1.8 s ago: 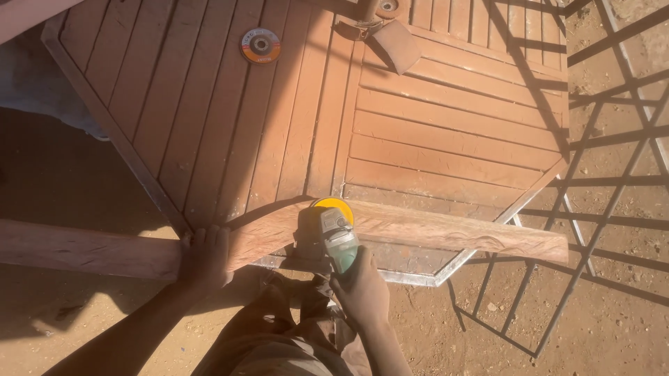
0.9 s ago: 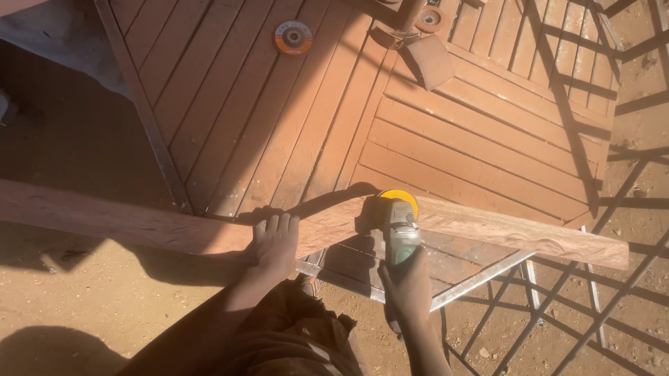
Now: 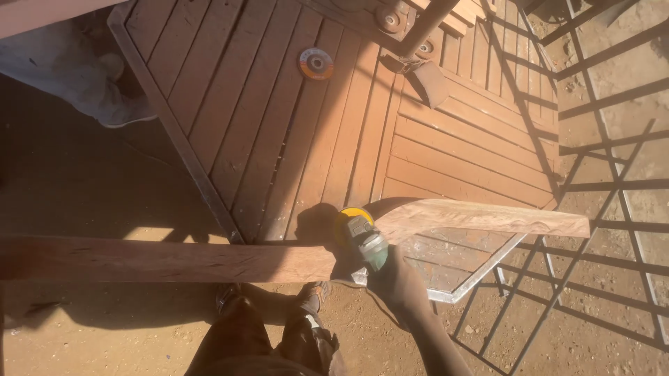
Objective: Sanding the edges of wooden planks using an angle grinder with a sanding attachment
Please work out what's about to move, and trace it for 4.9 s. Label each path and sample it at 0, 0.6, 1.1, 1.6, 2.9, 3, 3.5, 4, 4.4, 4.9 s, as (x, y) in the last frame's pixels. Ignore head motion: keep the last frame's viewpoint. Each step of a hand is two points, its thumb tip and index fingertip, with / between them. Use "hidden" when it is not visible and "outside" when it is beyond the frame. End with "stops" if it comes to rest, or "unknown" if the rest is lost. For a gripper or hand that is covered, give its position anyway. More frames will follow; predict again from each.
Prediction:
green angle grinder with yellow sanding disc: (368, 245) (404, 255) (452, 250) (365, 272) (357, 308) (322, 303) (189, 288) (61, 283) outside outside
long curved wooden plank: (329, 261) (325, 262) (329, 258) (337, 264) (313, 267) (313, 268) (301, 268) (243, 264) (203, 262) (183, 257)
left hand: (45, 222)/(31, 208) (97, 239)/(99, 269) (311, 304)/(331, 276) (264, 299)/(284, 268) (89, 277)/(100, 242) (84, 277)/(99, 243) outside outside outside outside
right hand: (379, 274)/(389, 265) (387, 286)/(408, 278) (433, 276)/(454, 270) (373, 309)/(387, 288) (326, 326)/(357, 331) (291, 328)/(320, 329) (170, 326)/(197, 314) (19, 333)/(61, 319) outside outside

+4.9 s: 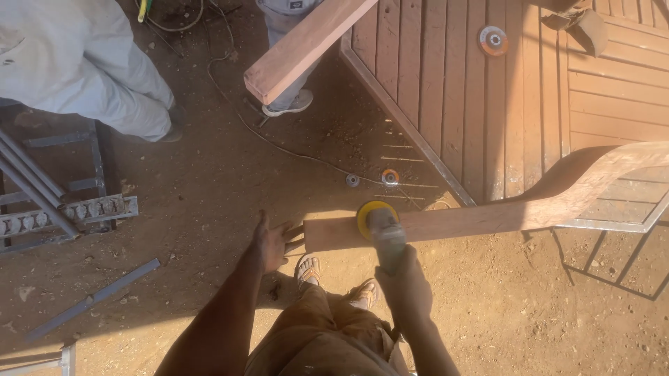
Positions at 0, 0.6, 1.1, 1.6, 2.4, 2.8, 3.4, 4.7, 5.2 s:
green angle grinder with yellow sanding disc: (389, 240) (497, 299) (511, 293) (495, 289) (489, 288) (487, 288) (526, 245) (398, 172) (491, 171)
long curved wooden plank: (538, 213) (542, 210) (561, 177) (549, 171) (539, 167) (527, 176) (571, 172) (549, 149) (553, 143)
left hand: (260, 211)/(295, 222) (315, 211)/(314, 219) (317, 205)/(317, 238) (302, 206)/(304, 215) (304, 187)/(305, 188) (319, 168)/(314, 168) (380, 148)/(362, 158) (360, 162)/(363, 163) (361, 161)/(363, 160)
right hand: (384, 273)/(398, 261) (470, 308)/(475, 316) (483, 304)/(487, 306) (472, 301)/(475, 303) unknown

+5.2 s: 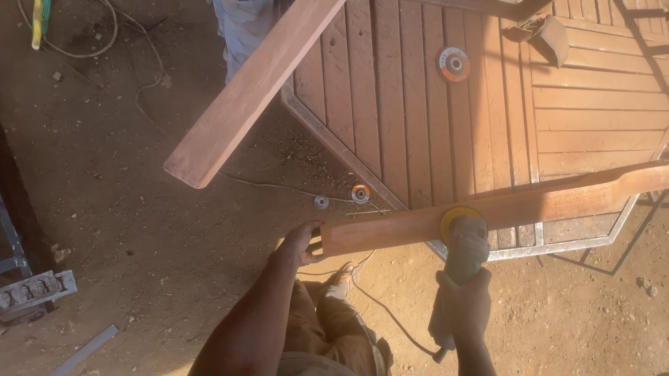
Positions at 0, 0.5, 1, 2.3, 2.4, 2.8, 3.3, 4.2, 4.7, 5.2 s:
green angle grinder with yellow sanding disc: (465, 254) (349, 249) (351, 254) (348, 275) (351, 279) (414, 277) (432, 272) (363, 280) (395, 275) (440, 272)
long curved wooden plank: (528, 205) (514, 208) (511, 211) (515, 212) stops
left hand: (322, 227)/(325, 226) (285, 217)/(327, 226) (281, 216)/(325, 226) (283, 216)/(328, 232) (282, 215)/(328, 229) (283, 218)/(327, 228) (323, 221)/(327, 231) (320, 224)/(324, 231) (324, 229)/(323, 234) (319, 232)/(325, 238)
right hand: (440, 278)/(464, 280) (351, 289)/(365, 275) (349, 295)/(365, 281) (353, 317)/(366, 301) (353, 317)/(369, 302) (396, 312)/(418, 304) (412, 310)/(431, 300) (364, 321)/(381, 305) (390, 316)/(404, 305) (425, 305)/(443, 297)

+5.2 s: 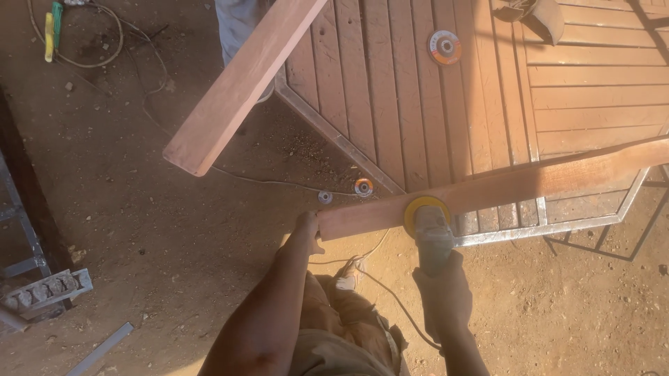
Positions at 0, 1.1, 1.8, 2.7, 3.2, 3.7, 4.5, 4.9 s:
green angle grinder with yellow sanding disc: (434, 240) (375, 229) (482, 212) (502, 212) (459, 226) (425, 233) (421, 231) (471, 231)
long curved wooden plank: (516, 184) (518, 182) (524, 179) stops
left hand: (318, 214)/(324, 220) (313, 210)/(315, 217) (300, 197)/(314, 217) (307, 200)/(311, 212) (299, 194)/(307, 213) (297, 194)/(306, 215) (299, 195)/(305, 212) (299, 194)/(304, 217)
right hand: (419, 273)/(437, 265) (383, 267)/(394, 253) (469, 241)/(490, 234) (493, 248)/(507, 236) (461, 262)/(464, 245) (431, 270)/(441, 257) (426, 267)/(439, 256) (468, 266)/(472, 260)

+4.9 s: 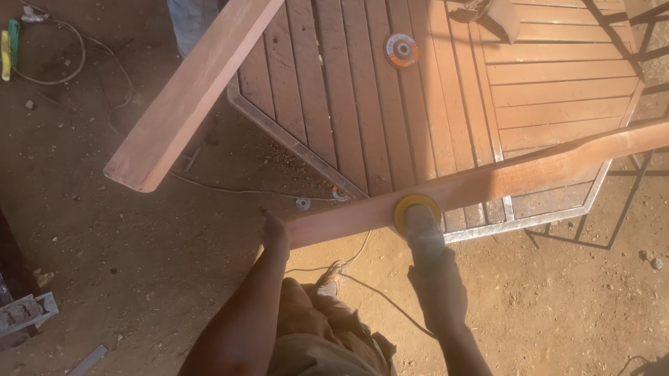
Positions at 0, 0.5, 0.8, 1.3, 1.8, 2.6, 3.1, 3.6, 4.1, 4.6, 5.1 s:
green angle grinder with yellow sanding disc: (424, 238) (342, 230) (306, 244) (360, 243) (494, 213) (592, 184) (483, 218) (534, 209) (542, 222) (454, 239) (535, 213)
long curved wooden plank: (483, 183) (466, 183) (455, 191) (468, 186) (488, 184) (503, 179) (501, 181) stops
left hand: (258, 208)/(269, 231) (256, 239)/(275, 234) (249, 234)/(285, 227) (258, 213)/(274, 219) (354, 239)/(345, 197) (349, 232)/(348, 206) (344, 232)/(347, 209) stops
right hand: (421, 274)/(427, 268) (342, 266)/(359, 252) (317, 279)/(328, 264) (356, 280)/(373, 266) (471, 238)/(502, 234) (567, 210)/(594, 208) (509, 247)/(503, 239) (535, 249)/(542, 239) (538, 252)/(541, 243) (478, 268)/(477, 256) (527, 241)/(542, 237)

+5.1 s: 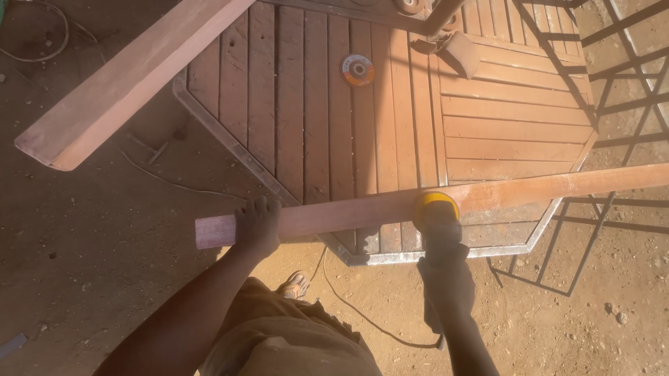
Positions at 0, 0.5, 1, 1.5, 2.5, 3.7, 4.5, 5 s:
green angle grinder with yellow sanding disc: (441, 236) (457, 225) (372, 230) (514, 215) (437, 226) (298, 238) (269, 242) (403, 255)
left hand: (270, 233)/(272, 211) (266, 232)/(271, 214) (262, 230)/(270, 216) (267, 230)/(273, 216) (269, 233)/(273, 213) (237, 248)/(228, 219) (221, 256)/(207, 224) (225, 267)/(219, 237)
right hand: (429, 264)/(446, 261) (452, 256)/(466, 243) (395, 265)/(389, 257) (469, 234)/(499, 233) (435, 255)/(441, 246) (309, 271)/(324, 249) (276, 278)/(290, 258) (369, 265)/(383, 269)

